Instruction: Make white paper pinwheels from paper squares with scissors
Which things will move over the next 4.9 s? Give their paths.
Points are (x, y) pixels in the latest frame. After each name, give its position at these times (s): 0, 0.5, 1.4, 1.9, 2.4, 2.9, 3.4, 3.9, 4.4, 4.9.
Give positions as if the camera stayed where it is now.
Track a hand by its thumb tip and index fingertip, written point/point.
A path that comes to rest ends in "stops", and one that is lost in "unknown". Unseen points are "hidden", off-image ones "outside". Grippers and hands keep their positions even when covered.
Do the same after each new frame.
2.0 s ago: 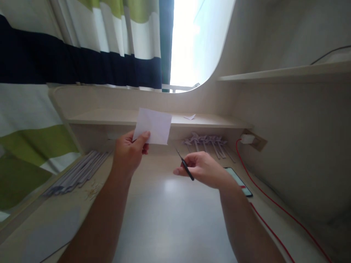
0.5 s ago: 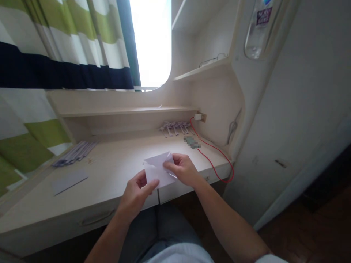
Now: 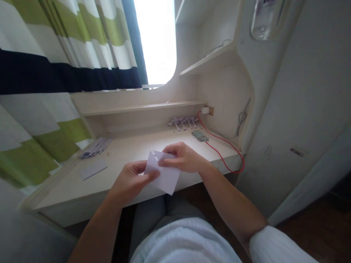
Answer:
white paper square with diagonal cuts: (163, 171) (152, 171) (144, 170) (142, 171) stops
left hand: (161, 172)/(161, 171) (157, 171)/(158, 168) (149, 170)/(149, 167) (148, 170)/(146, 170) (149, 169)/(146, 171) (149, 169)/(147, 169) (148, 170)/(146, 170) stops
right hand: (159, 165)/(163, 165) (170, 163)/(166, 150) (167, 184)/(163, 183) (165, 183)/(161, 183) (167, 183)/(166, 180) (169, 186)/(165, 187) (166, 184)/(164, 181) (167, 181)/(166, 176) (166, 184)/(163, 181) (167, 181)/(165, 181)

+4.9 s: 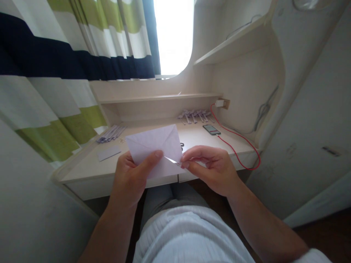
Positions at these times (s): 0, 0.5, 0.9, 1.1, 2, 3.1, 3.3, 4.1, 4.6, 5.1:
white paper square with diagonal cuts: (157, 151) (156, 151) (155, 151) (152, 149) (148, 117) hidden hidden (140, 86) stops
black-handled scissors: (182, 146) (182, 146) (182, 146) (179, 145) (175, 144) (168, 102) stops
left hand: (163, 151)/(159, 154) (163, 151)/(160, 152) (162, 150)/(159, 153) (159, 148)/(156, 149) (152, 115)/(150, 114) unknown
right hand: (183, 164)/(181, 163) (183, 163)/(183, 161) (176, 160)/(182, 155) (173, 155)/(176, 149) (177, 148)/(178, 146) (166, 110)/(170, 110) stops

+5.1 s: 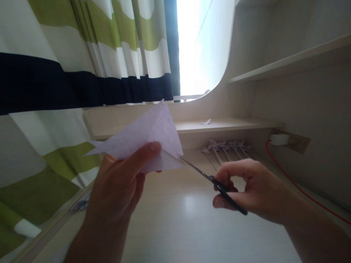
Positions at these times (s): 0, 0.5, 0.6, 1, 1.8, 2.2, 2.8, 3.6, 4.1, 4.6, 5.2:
white paper square with diagonal cuts: (148, 141) (147, 141) (147, 141) (148, 141) (168, 157) (184, 184) (182, 158) (179, 163) (180, 161) (181, 161) (174, 157)
black-handled scissors: (218, 184) (217, 184) (217, 184) (218, 184) (188, 219) (193, 223) stops
left hand: (161, 142)/(149, 142) (161, 142)/(149, 143) (162, 143)/(150, 144) (162, 141)/(152, 145) (175, 156)/(174, 157) (190, 185)/(192, 185) (184, 154)/(181, 151) (185, 164)/(184, 162) (186, 163)/(185, 160) (187, 164)/(185, 160) (181, 158)/(178, 153)
right hand: (209, 207)/(219, 200) (209, 205)/(220, 199) (209, 205)/(219, 199) (209, 202)/(224, 199) (199, 232)/(199, 227) (206, 165)/(205, 162) (201, 171)/(198, 167) (202, 182)/(198, 179) (202, 177)/(201, 175) (204, 175)/(205, 173) (196, 178)/(198, 173)

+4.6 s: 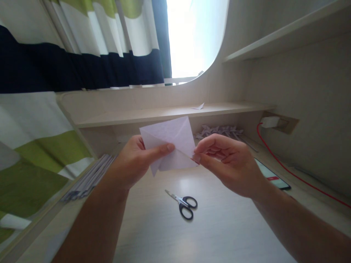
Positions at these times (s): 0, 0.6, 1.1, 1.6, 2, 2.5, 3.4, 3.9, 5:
white paper square with diagonal cuts: (169, 145) (163, 141) (148, 133) (138, 131) (131, 129) (131, 130) (131, 130) (131, 130) (174, 171)
black-handled scissors: (182, 203) (182, 203) (181, 203) (187, 174) (209, 160) (207, 163) (206, 163) (207, 160) (181, 209)
left hand: (176, 147)/(175, 143) (170, 142)/(167, 136) (157, 131)/(154, 124) (147, 128)/(147, 125) (144, 127)/(139, 124) (146, 128)/(141, 127) (145, 129)/(139, 128) (144, 129)/(138, 126) (176, 170)/(176, 175)
right hand: (194, 158)/(195, 155) (187, 161)/(189, 157) (192, 209)/(192, 203) (188, 184)/(197, 181) (203, 181)/(213, 170) (201, 186)/(214, 175) (200, 183)/(218, 173) (202, 181)/(220, 170) (189, 160)/(190, 157)

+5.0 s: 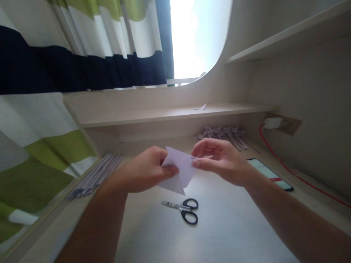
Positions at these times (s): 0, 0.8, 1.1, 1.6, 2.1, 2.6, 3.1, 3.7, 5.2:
white paper square with diagonal cuts: (178, 169) (177, 146) (173, 144) (175, 147) (176, 147) (177, 147) (165, 139) (158, 135) (144, 130)
black-handled scissors: (182, 208) (182, 208) (182, 208) (182, 208) (182, 208) (182, 208) (183, 208) (188, 206) (209, 165)
left hand: (180, 169)/(179, 174) (184, 148)/(180, 145) (180, 146)/(175, 142) (183, 151)/(178, 149) (185, 153)/(179, 150) (183, 150)/(178, 150) (172, 142)/(167, 139) (166, 137)/(163, 132) (153, 128)/(150, 123)
right hand: (193, 159)/(193, 156) (197, 156)/(197, 150) (205, 162)/(197, 157) (199, 166)/(195, 165) (199, 160)/(197, 157) (201, 159)/(198, 155) (186, 213)/(187, 202) (200, 213)/(197, 204) (203, 185)/(218, 175)

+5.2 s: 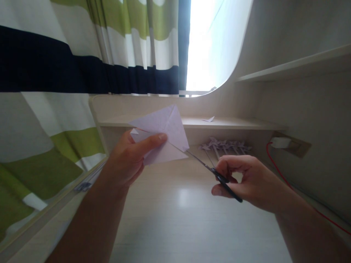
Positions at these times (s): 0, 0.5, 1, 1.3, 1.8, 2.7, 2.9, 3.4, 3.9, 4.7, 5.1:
white paper square with diagonal cuts: (162, 136) (162, 136) (162, 136) (159, 133) (171, 147) (178, 153) (188, 172) (192, 160) (190, 155) stops
black-handled scissors: (217, 174) (216, 173) (216, 172) (203, 180) (183, 210) (183, 213) stops
left hand: (170, 135)/(167, 131) (171, 138)/(167, 131) (172, 138)/(166, 131) (168, 135)/(162, 130) (175, 147)/(175, 149) (179, 154)/(179, 157) (188, 170)/(186, 176) (191, 159)/(188, 152) (197, 157)/(193, 153) (194, 155)/(191, 150) (198, 156)/(194, 151)
right hand: (209, 194)/(224, 186) (207, 192)/(224, 187) (209, 192)/(228, 186) (199, 196)/(211, 189) (191, 224)/(191, 216) (212, 158)/(223, 168) (208, 160)/(212, 164) (205, 159)/(208, 163) (205, 160)/(208, 161) (209, 171)/(208, 170) (209, 166)/(211, 165)

